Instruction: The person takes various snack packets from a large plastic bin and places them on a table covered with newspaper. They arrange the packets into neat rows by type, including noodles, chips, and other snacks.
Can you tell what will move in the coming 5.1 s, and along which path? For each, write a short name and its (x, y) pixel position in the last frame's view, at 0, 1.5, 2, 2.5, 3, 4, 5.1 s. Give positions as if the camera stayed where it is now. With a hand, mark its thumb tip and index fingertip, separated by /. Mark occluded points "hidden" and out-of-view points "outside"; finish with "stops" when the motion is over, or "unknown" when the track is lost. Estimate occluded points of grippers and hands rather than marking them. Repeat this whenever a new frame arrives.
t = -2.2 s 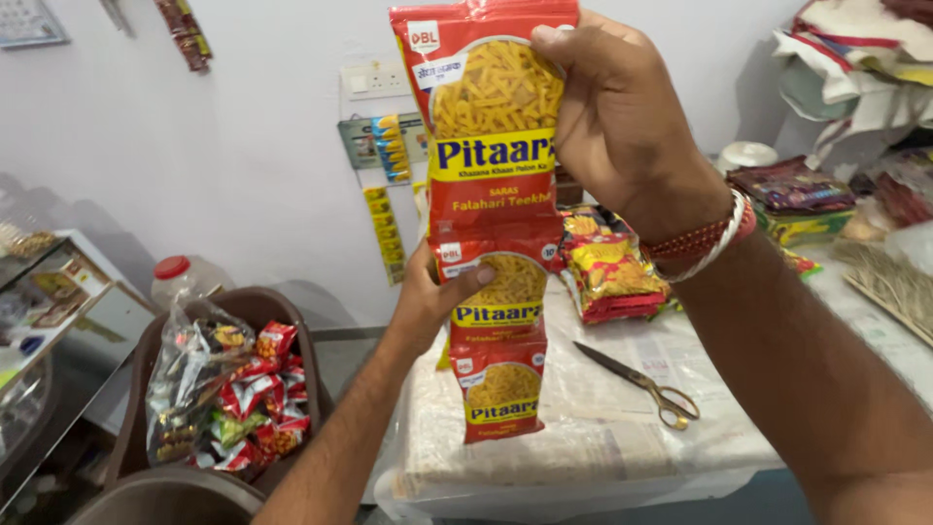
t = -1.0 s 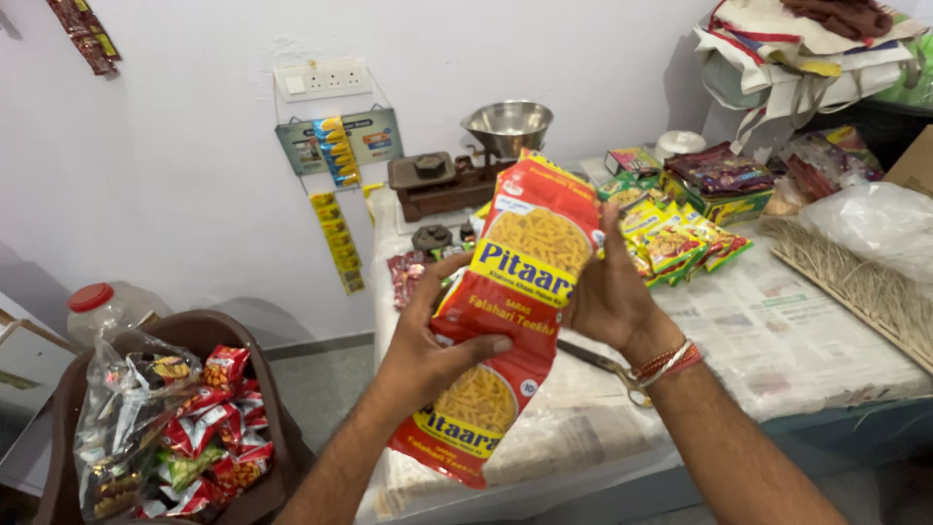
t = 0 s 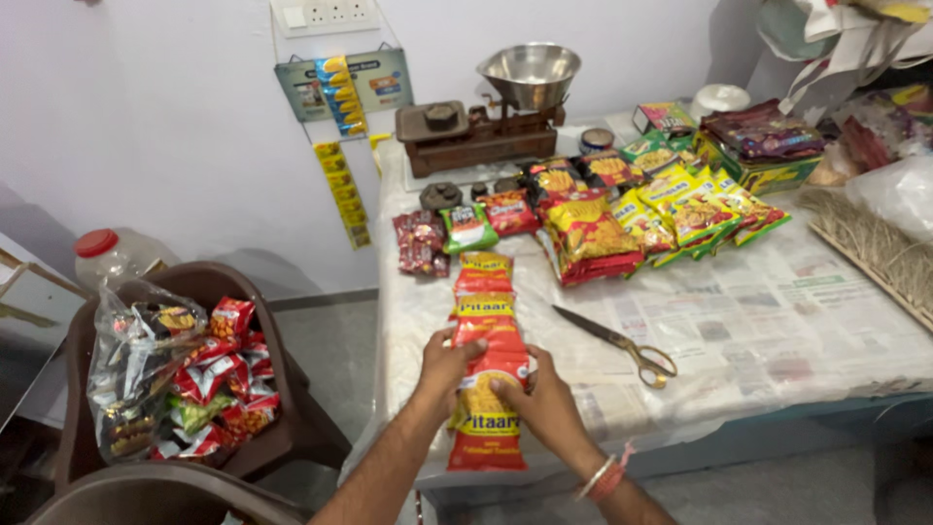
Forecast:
red and yellow Pitaara snack packet strip: (487, 362) (528, 361) (553, 318) (548, 262) (512, 278) (505, 225) (528, 226)
left hand: (481, 342)/(464, 331) (512, 269)/(511, 220) (577, 220)/(563, 114) (585, 78)/outside (457, 88)/(469, 97) (468, 72)/outside (523, 169)/(521, 132)
right hand: (497, 385)/(525, 353) (549, 389)/(562, 331) (558, 306)/(588, 260) (513, 340)/(529, 279) (514, 372)/(544, 246) (529, 266)/(533, 205) (526, 204)/(524, 146)

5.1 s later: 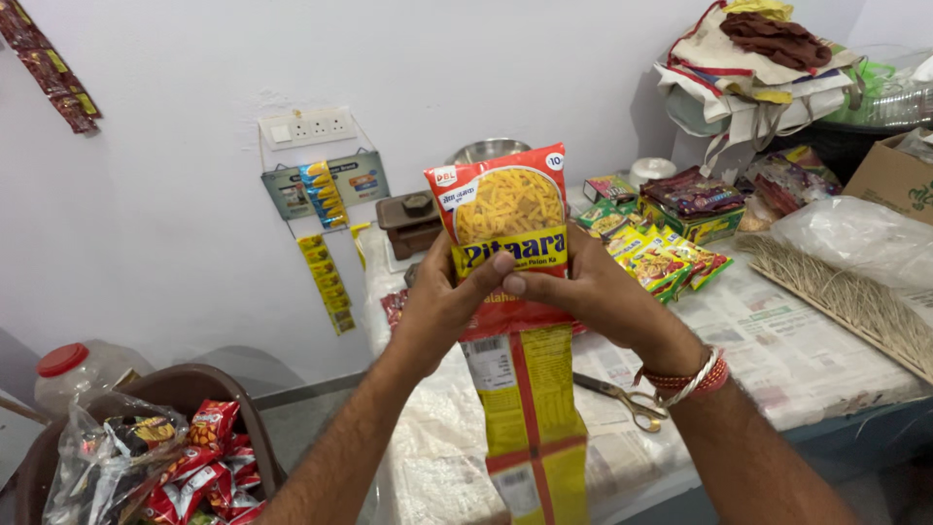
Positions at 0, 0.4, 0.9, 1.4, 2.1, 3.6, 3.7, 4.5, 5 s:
red and yellow Pitaara snack packet strip: (513, 299) (567, 238) (547, 298) (561, 317) (540, 240) (558, 322) (562, 317) (494, 366) (488, 391)
left hand: (505, 255)/(498, 225) (497, 365)/(496, 354) (432, 215)/(490, 204) (578, 272)/(490, 166) (440, 181)/(443, 165) (402, 194)/(399, 172) (418, 192)/(409, 167) (442, 338)/(447, 326) (459, 380)/(450, 368)
right hand: (510, 282)/(502, 236) (565, 182)/(551, 149) (552, 323)/(552, 243) (578, 349)/(556, 278) (549, 242)/(533, 198) (677, 403)/(613, 316) (661, 383)/(604, 308) (550, 341)/(524, 339) (544, 365)/(547, 359)

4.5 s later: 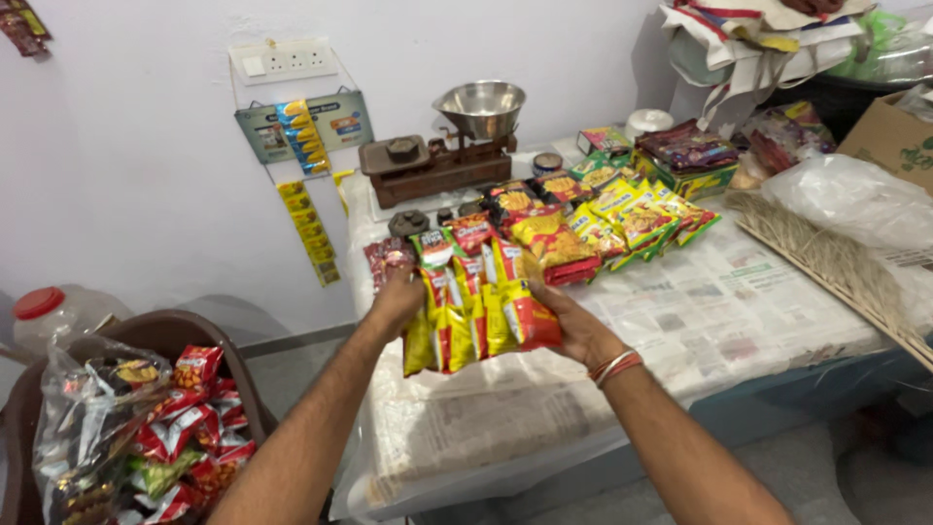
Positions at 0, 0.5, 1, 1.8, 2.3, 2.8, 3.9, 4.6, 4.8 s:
red and yellow Pitaara snack packet strip: (474, 309) (461, 344) (440, 344) (445, 324) (584, 303) (644, 300) (626, 303) (661, 282) (661, 282)
straw hand broom: (831, 265) (831, 265) (831, 265) (831, 265) (831, 265) (831, 265) outside (880, 114) (737, 157)
left hand: (423, 281)/(428, 270) (440, 323)/(432, 311) (448, 327)/(411, 310) (434, 287)/(445, 280) (593, 271)/(557, 263) (709, 268)/(658, 261) (756, 238)/(717, 215) (786, 195)/(745, 192) (693, 207)/(657, 203)
right hand: (529, 283)/(504, 282) (524, 310)/(528, 305) (487, 319)/(502, 289) (538, 277)/(528, 261) (679, 248)/(659, 238) (771, 240)/(743, 234) (855, 256)/(862, 229) (837, 179)/(807, 164) (743, 189)/(709, 171)

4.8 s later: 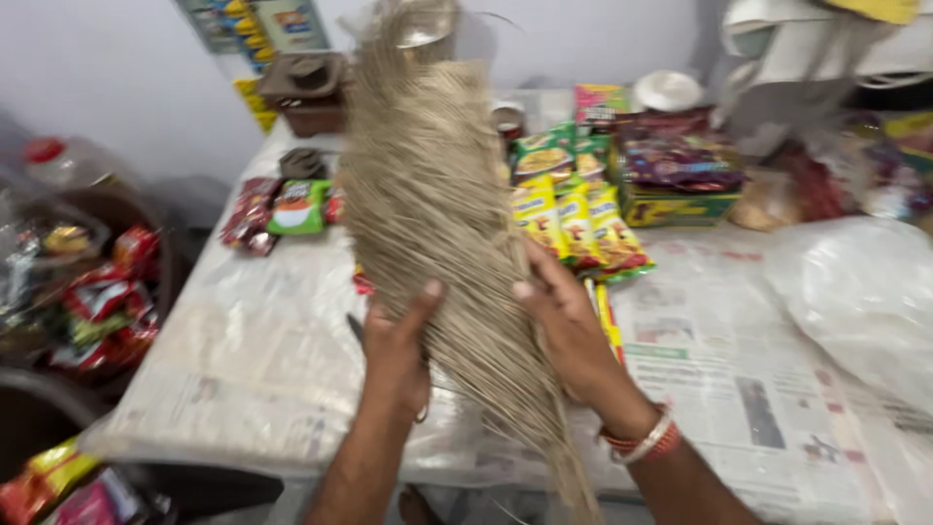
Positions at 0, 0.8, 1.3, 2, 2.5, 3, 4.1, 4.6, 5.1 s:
red and yellow Pitaara snack packet strip: (604, 318) (604, 318) (549, 348) (706, 266) (659, 264) (657, 261) (670, 249) (668, 249) (653, 252)
straw hand broom: (445, 248) (221, 353) (253, 346) stops
left hand: (435, 292)/(423, 262) (186, 352)/(112, 355) (497, 343)/(482, 323) (728, 241)/(689, 217) (682, 241)/(640, 224) (671, 253)/(623, 233) (627, 272)/(629, 251) (635, 265)/(625, 255) (647, 275)/(633, 248)
right hand: (519, 288)/(511, 237) (310, 397)/(311, 345) (588, 343)/(623, 317) (795, 266)/(791, 248) (742, 249)/(735, 237) (743, 246)/(745, 229) (751, 253)/(759, 236) (747, 255)/(747, 240) (726, 256)/(726, 238)

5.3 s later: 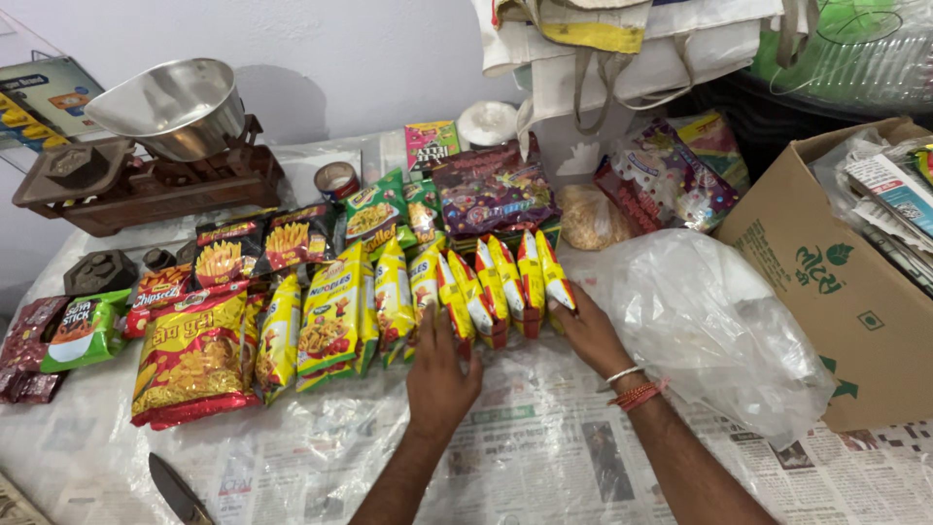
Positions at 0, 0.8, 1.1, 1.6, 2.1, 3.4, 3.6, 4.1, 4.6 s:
red and yellow Pitaara snack packet strip: (503, 287) (516, 301) stops
translucent white plastic bag: (711, 327) (711, 327) (722, 312) (784, 456) stops
left hand: (470, 350)/(441, 311) (520, 393)/(508, 355) (594, 386)/(589, 347) (534, 457)/(526, 420) outside outside outside outside outside
right hand: (551, 301)/(552, 280) (623, 362)/(624, 326) (655, 382)/(670, 343) (610, 336)/(631, 301) (270, 466)/(281, 416) outside outside outside outside

